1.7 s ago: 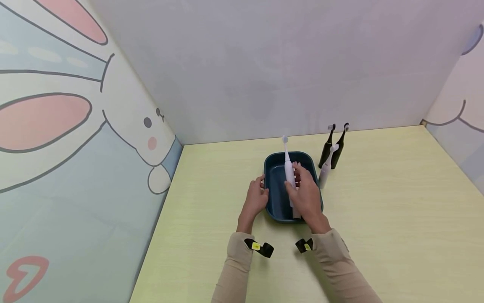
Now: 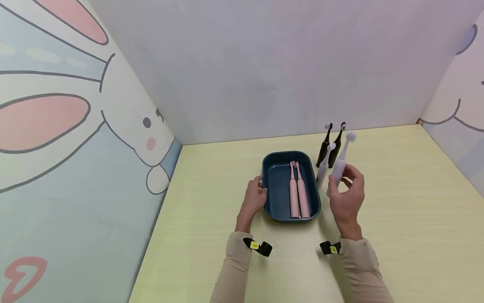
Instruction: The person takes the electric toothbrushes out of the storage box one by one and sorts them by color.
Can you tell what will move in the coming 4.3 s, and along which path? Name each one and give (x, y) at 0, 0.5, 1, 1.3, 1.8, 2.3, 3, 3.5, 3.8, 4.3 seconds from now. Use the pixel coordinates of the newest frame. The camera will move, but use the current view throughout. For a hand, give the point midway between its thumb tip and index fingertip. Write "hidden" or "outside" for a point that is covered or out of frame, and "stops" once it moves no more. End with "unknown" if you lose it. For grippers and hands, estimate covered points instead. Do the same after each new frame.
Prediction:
right hand: (342, 171) (345, 169) (343, 167) (342, 168) (341, 170) (340, 170) (347, 175) (327, 183) (307, 184) (297, 185)

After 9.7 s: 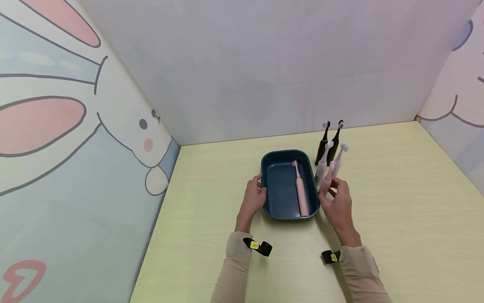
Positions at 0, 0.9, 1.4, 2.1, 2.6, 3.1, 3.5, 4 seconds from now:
pink electric toothbrush: (301, 190) (301, 190) (301, 190) (301, 190) (296, 189) (294, 188) (292, 186) (290, 181)
right hand: (329, 185) (335, 188) (322, 196) (300, 190) (297, 187) (297, 188) (294, 186) (292, 179)

